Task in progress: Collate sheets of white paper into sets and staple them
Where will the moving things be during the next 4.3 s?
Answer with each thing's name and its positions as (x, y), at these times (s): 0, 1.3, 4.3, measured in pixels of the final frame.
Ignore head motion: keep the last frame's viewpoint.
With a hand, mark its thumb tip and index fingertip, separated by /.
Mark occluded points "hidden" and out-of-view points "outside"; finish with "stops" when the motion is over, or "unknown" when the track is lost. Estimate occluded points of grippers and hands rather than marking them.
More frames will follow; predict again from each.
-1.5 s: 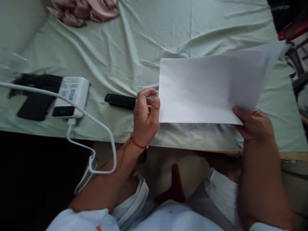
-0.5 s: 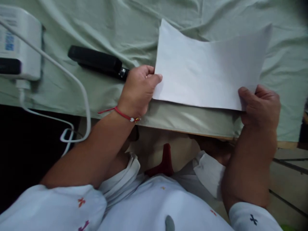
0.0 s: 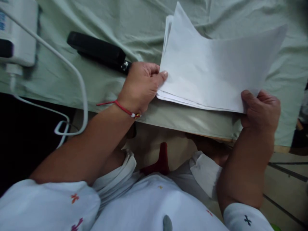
stack of white paper sheets: (212, 72) (224, 66) (237, 43)
right hand: (241, 93)/(243, 90) (245, 94)/(249, 94) (255, 87)/(260, 87)

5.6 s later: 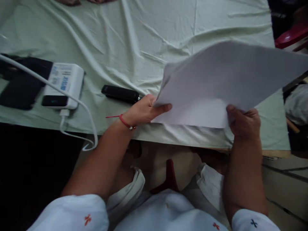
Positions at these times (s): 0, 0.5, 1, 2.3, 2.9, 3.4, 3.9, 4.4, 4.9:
stack of white paper sheets: (217, 87) (208, 77) (211, 73) (193, 83) (188, 83) (188, 84) (186, 85) (187, 83) (199, 77)
left hand: (172, 108)/(169, 106) (173, 98)/(172, 93) (171, 99)/(167, 109) (116, 79)/(119, 78) (135, 90)/(134, 84) (133, 88)/(134, 83) (135, 90)/(134, 84) (133, 90)/(134, 85) (146, 87)/(149, 89)
right hand: (225, 107)/(231, 105) (228, 104)/(233, 101) (222, 105)/(228, 104) (205, 107)/(215, 113) (200, 105)/(210, 110) (202, 107)/(210, 111) (200, 107)/(208, 111) (203, 103)/(205, 106) (218, 104)/(225, 105)

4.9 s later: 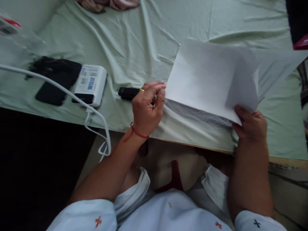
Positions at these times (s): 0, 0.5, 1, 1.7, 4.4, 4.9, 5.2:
stack of white paper sheets: (214, 80) (223, 91) (230, 93) (239, 90) (229, 87) (235, 74) (234, 73)
left hand: (167, 89)/(167, 90) (184, 93)/(182, 100) (196, 99)/(186, 103) (201, 98)/(185, 108) unknown
right hand: (233, 108)/(240, 109) (238, 115)/(245, 116) (249, 110)/(251, 110) (259, 112)/(261, 113) (235, 113)/(241, 111) (257, 107)/(257, 111) (260, 108)/(262, 113)

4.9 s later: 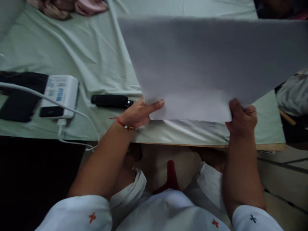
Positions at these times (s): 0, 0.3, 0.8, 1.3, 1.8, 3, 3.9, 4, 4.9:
stack of white paper sheets: (202, 71) (201, 69) (204, 76) (196, 78) (177, 69) (184, 81) (200, 80) (200, 80) (172, 85)
left hand: (167, 102)/(167, 101) (170, 106)/(166, 113) (169, 113)/(156, 113) (167, 109)/(154, 109) (162, 104)/(150, 105) (165, 112)/(150, 119) (160, 106)/(152, 109) (155, 104)/(150, 107) (121, 94)/(124, 89)
right hand: (230, 99)/(232, 103) (233, 100)/(236, 104) (221, 107)/(226, 103) (219, 101)/(223, 111) (216, 107)/(217, 110) (211, 108)/(213, 104) (213, 103)/(225, 111) (212, 103)/(225, 109) (191, 102)/(201, 109)

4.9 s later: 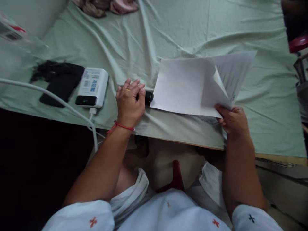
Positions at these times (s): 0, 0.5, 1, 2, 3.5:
stack of white paper sheets: (195, 86) (195, 86) (205, 90) (227, 96) (225, 91)
left hand: (147, 90)/(148, 86) (151, 94)/(151, 85) (151, 92)/(150, 85) (196, 96)/(183, 104) (192, 91)/(183, 100)

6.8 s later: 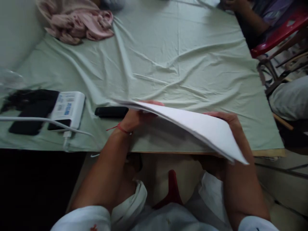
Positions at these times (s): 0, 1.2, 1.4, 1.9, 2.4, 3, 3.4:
stack of white paper sheets: (193, 127) (194, 93) (188, 96) (187, 98) (188, 98) (199, 92) (186, 94)
left hand: (162, 114)/(159, 109) (165, 106)/(164, 106) (163, 108)/(163, 108) (161, 107)/(160, 111) (159, 111)/(156, 115) (140, 98)/(140, 105) (91, 93)/(95, 95)

